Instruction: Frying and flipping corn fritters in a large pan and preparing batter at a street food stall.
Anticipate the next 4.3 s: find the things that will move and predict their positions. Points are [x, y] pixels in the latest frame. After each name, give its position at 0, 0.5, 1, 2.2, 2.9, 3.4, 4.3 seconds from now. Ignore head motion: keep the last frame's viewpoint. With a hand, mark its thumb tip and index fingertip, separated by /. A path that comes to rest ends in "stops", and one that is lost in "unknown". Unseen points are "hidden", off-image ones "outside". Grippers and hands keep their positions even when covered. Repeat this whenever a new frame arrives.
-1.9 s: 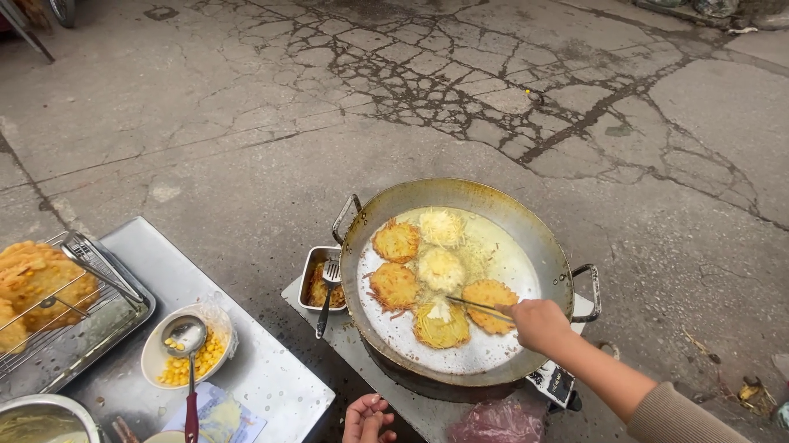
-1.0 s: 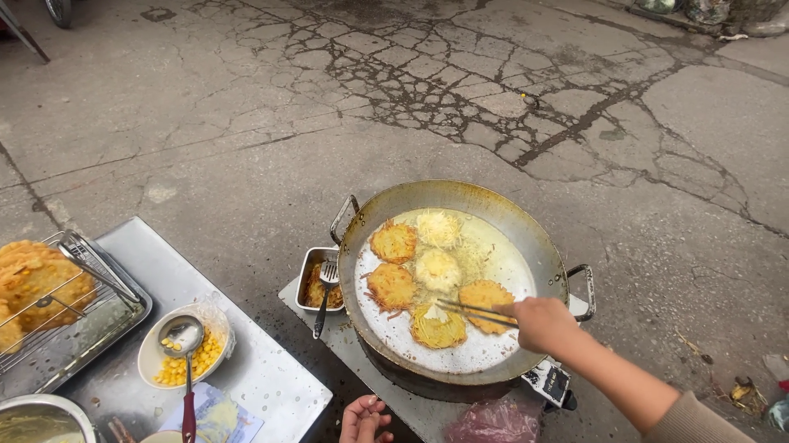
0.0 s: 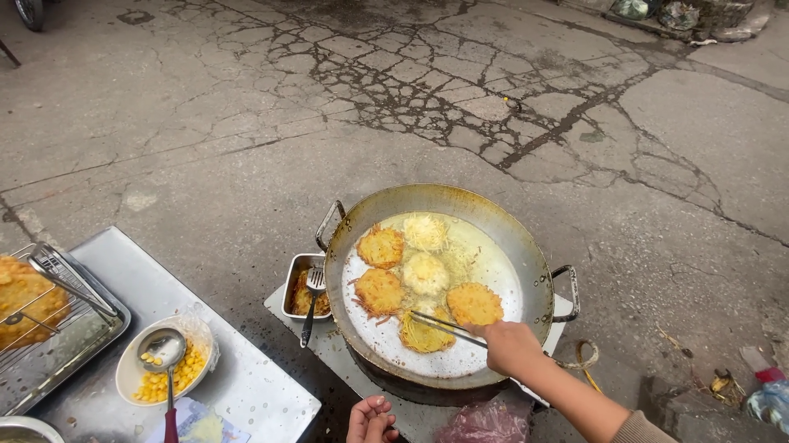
metal tongs: [456, 330] [455, 320] [474, 307] [465, 302] [468, 293] [485, 279] [506, 300]
right hand: [508, 346]/[466, 324] [506, 340]/[469, 316] [522, 332]/[483, 305] [499, 328]/[466, 299] [513, 319]/[473, 291] [540, 303]/[493, 277] [553, 322]/[520, 297]

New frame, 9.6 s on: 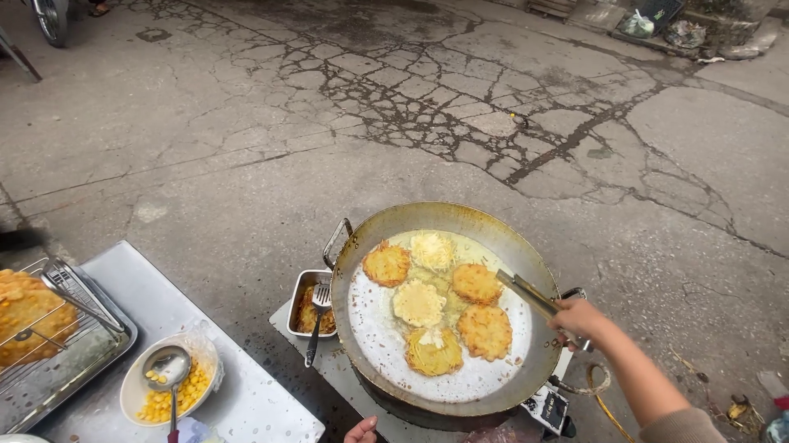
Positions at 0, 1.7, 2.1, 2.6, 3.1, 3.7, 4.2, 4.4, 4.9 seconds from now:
metal tongs: [535, 298] [359, 298] [363, 308] [456, 398] [346, 298] [412, 298] [412, 291] [435, 298] [450, 290]
right hand: [552, 326]/[556, 307] [386, 335]/[374, 297] [406, 344]/[387, 306] [497, 420]/[468, 388] [382, 327]/[360, 293] [449, 331]/[425, 297] [445, 324]/[423, 292] [442, 319]/[443, 291] [465, 323]/[459, 296]

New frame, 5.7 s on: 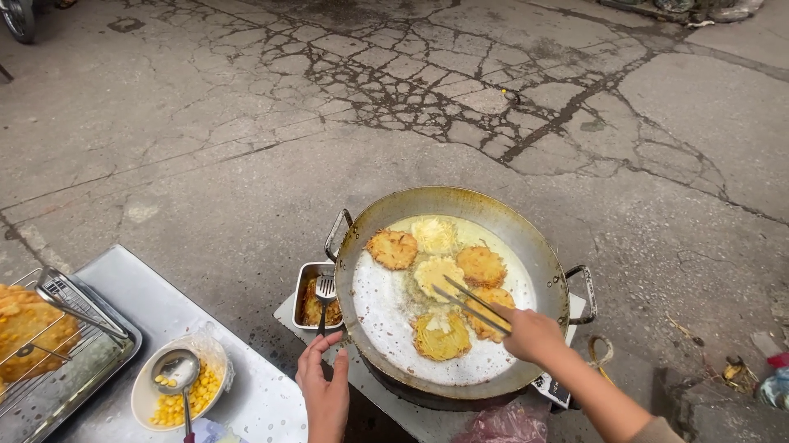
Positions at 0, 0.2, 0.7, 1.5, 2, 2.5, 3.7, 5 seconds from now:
metal tongs: [477, 306] [499, 337] [508, 381] [428, 349] [426, 329] [468, 320] [440, 341] [511, 310]
yellow shredded fritter: [441, 335] [441, 335] [424, 331] [387, 301] [370, 284] [390, 301] stops
left hand: [341, 353]/[341, 337] [336, 358]/[336, 342] [351, 360]/[351, 344] [350, 364]/[350, 348] [341, 367]/[342, 350] [333, 367]/[336, 352] [334, 375]/[334, 358] [354, 368]/[355, 351]
right hand: [518, 341]/[491, 307] [534, 371]/[520, 337] [526, 408]/[521, 377] [467, 389]/[446, 345] [470, 371]/[443, 330] [482, 350]/[476, 315] [491, 361]/[451, 330] [529, 343]/[519, 308]

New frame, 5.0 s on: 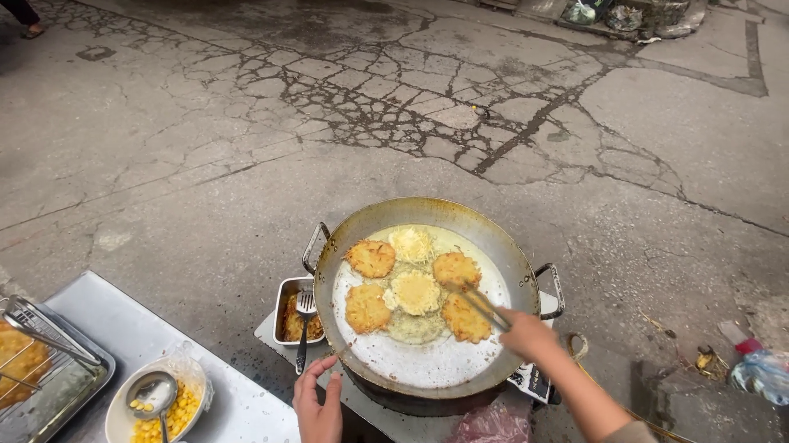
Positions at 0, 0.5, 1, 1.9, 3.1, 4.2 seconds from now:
metal tongs: [486, 309] [497, 362] [491, 303] [531, 307] [509, 321] [491, 263]
golden fritter with spiky edges: [456, 271] [456, 271] [456, 271] [476, 292] [459, 334] [459, 334]
large golden fritter: [466, 316] [410, 352] [402, 349] stops
left hand: [336, 376]/[336, 359] [336, 376]/[337, 361] [334, 379]/[334, 362] [339, 372]/[345, 359] [348, 374]/[354, 362] [345, 369]/[347, 359]
right hand: [504, 338]/[493, 306] [518, 385]/[512, 357] [531, 326]/[506, 301] [586, 328]/[547, 307] [538, 348]/[521, 316] [520, 285]/[502, 264]

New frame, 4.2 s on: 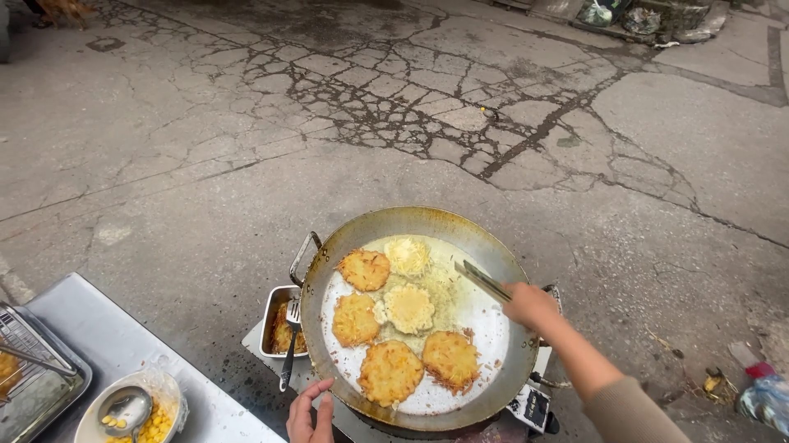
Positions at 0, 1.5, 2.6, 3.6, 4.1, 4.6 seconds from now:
metal tongs: [488, 284] [382, 300] [341, 315] [379, 293] [397, 319] [382, 351]
golden fritter with browned edges: [365, 269] [353, 278] [323, 275] [351, 256] [350, 281] [350, 281]
left hand: [327, 393]/[331, 382] [275, 427]/[263, 415] [286, 418]/[279, 405] [301, 414]/[295, 397] [301, 416]/[297, 398] [308, 415]/[304, 398]
right hand: [518, 311]/[500, 286] [406, 329]/[397, 299] [380, 352]/[360, 321] [393, 334]/[395, 301] [412, 352]/[416, 321] [420, 388]/[403, 348]

